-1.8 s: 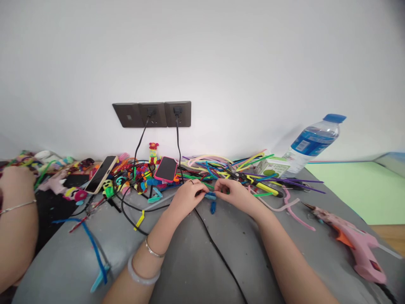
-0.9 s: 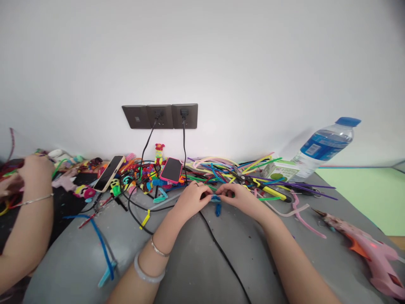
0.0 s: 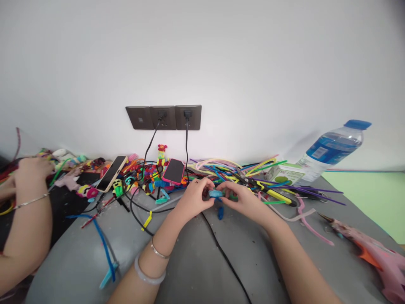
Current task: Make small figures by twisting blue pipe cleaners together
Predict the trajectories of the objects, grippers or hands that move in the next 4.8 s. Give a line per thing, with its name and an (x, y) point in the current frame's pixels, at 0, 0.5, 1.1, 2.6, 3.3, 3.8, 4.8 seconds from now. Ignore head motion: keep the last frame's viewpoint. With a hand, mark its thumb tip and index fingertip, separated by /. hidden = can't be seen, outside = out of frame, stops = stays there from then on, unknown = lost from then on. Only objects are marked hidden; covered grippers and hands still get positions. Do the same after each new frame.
light blue folded pipe cleaner piece: (216, 193) (215, 181) (205, 174) (219, 198) stops
dark blue short pipe cleaner piece: (221, 213) (221, 213) (221, 213) (222, 188) (223, 187) (220, 189) (219, 186)
left hand: (212, 199)/(215, 190) (216, 187)/(211, 175) (209, 179)/(205, 175) (217, 191)/(219, 190) (222, 193)/(221, 191) (218, 193)/(213, 194) (215, 187)/(217, 185)
right hand: (222, 198)/(216, 193) (221, 186)/(219, 180) (226, 186)/(228, 191) (222, 184)/(222, 184) (224, 182)/(223, 184) (219, 186)/(219, 186) (221, 185)/(219, 182)

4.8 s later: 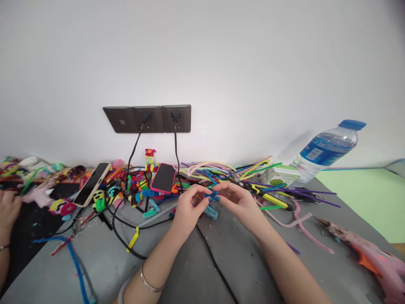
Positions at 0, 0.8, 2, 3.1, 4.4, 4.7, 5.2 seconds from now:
right hand: (215, 195)/(213, 191) (216, 193)/(216, 192) (216, 192)/(215, 189) (213, 195)/(213, 194) (211, 203)/(208, 196) (213, 204)/(215, 205) (212, 199)/(215, 202)

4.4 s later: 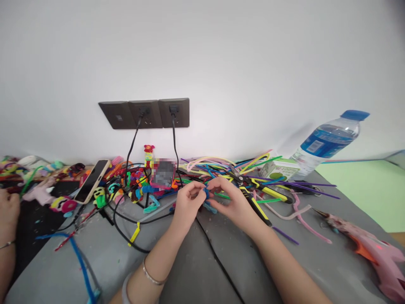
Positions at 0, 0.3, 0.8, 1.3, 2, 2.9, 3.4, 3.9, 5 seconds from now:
dark blue short pipe cleaner piece: (207, 193) (210, 193) (209, 191) (209, 193) (208, 199) (204, 200) (201, 201) (207, 192) (201, 185)
left hand: (209, 190)/(207, 191) (210, 193)/(211, 194) (207, 190)/(208, 192) (210, 191)/(203, 203) (205, 193)/(197, 203) (201, 186)/(192, 198) (194, 184)/(186, 196) (187, 174)/(192, 191) (201, 185)/(200, 184)
right hand: (211, 197)/(207, 190) (212, 198)/(214, 199) (211, 193)/(214, 196) (211, 196)/(214, 200) (212, 202)/(218, 212) (212, 204)/(216, 216) (208, 208)/(212, 222) (225, 196)/(218, 200) (208, 184)/(204, 184)

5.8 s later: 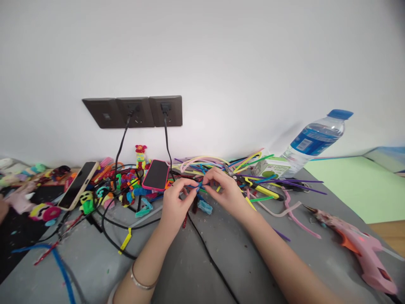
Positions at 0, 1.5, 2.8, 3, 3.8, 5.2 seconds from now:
dark blue short pipe cleaner piece: (199, 187) (209, 187) (211, 189) (214, 191) (211, 191) (209, 186)
left hand: (193, 189)/(197, 186) (206, 199)/(209, 191) (207, 199)/(209, 189) (206, 197)/(212, 195) (208, 200)/(208, 199) (202, 198)/(199, 203)
right hand: (205, 185)/(205, 187) (212, 176)/(210, 179) (214, 175)/(217, 179) (212, 178)/(214, 182) (211, 179)/(213, 182) (213, 173)/(215, 179)

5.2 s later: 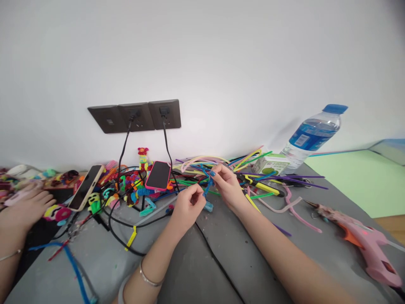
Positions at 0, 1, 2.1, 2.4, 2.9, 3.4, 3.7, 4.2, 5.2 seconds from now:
left hand: (202, 196)/(199, 200) (201, 192)/(197, 202) (204, 204)/(202, 215) (205, 205)/(205, 216) (204, 195)/(210, 201) (208, 198)/(209, 201) (208, 199)/(205, 209) (209, 203)/(200, 215) (207, 201)/(198, 215)
right hand: (211, 171)/(214, 177) (205, 176)/(203, 189) (204, 173)/(206, 188) (204, 174)/(205, 188) (211, 169)/(210, 183) (206, 174)/(209, 188) (203, 176)/(207, 191) (200, 179)/(206, 195) (198, 178)/(204, 193)

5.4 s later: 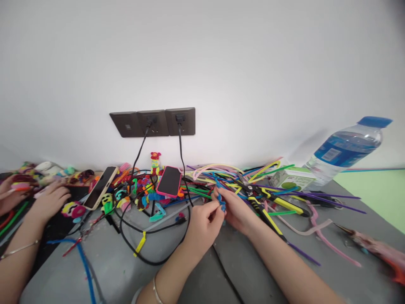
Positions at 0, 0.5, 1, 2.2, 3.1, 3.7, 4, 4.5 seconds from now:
dark blue short pipe cleaner piece: (220, 198) (218, 190) (223, 190) (215, 188) (217, 196) (212, 189) (212, 195) (210, 195)
left hand: (221, 208)/(218, 223) (219, 201)/(218, 215) (222, 202)/(218, 201) (212, 197)/(208, 192) (217, 200)/(214, 200) (206, 189)/(203, 189) (212, 197)/(209, 187) (211, 199)/(212, 191)
right hand: (214, 186)/(217, 198) (216, 193)/(213, 193) (217, 192)/(216, 190) (226, 183)/(224, 180) (216, 190)/(212, 191) (217, 188)/(215, 189) (219, 186)/(220, 195) (217, 187)/(218, 188)

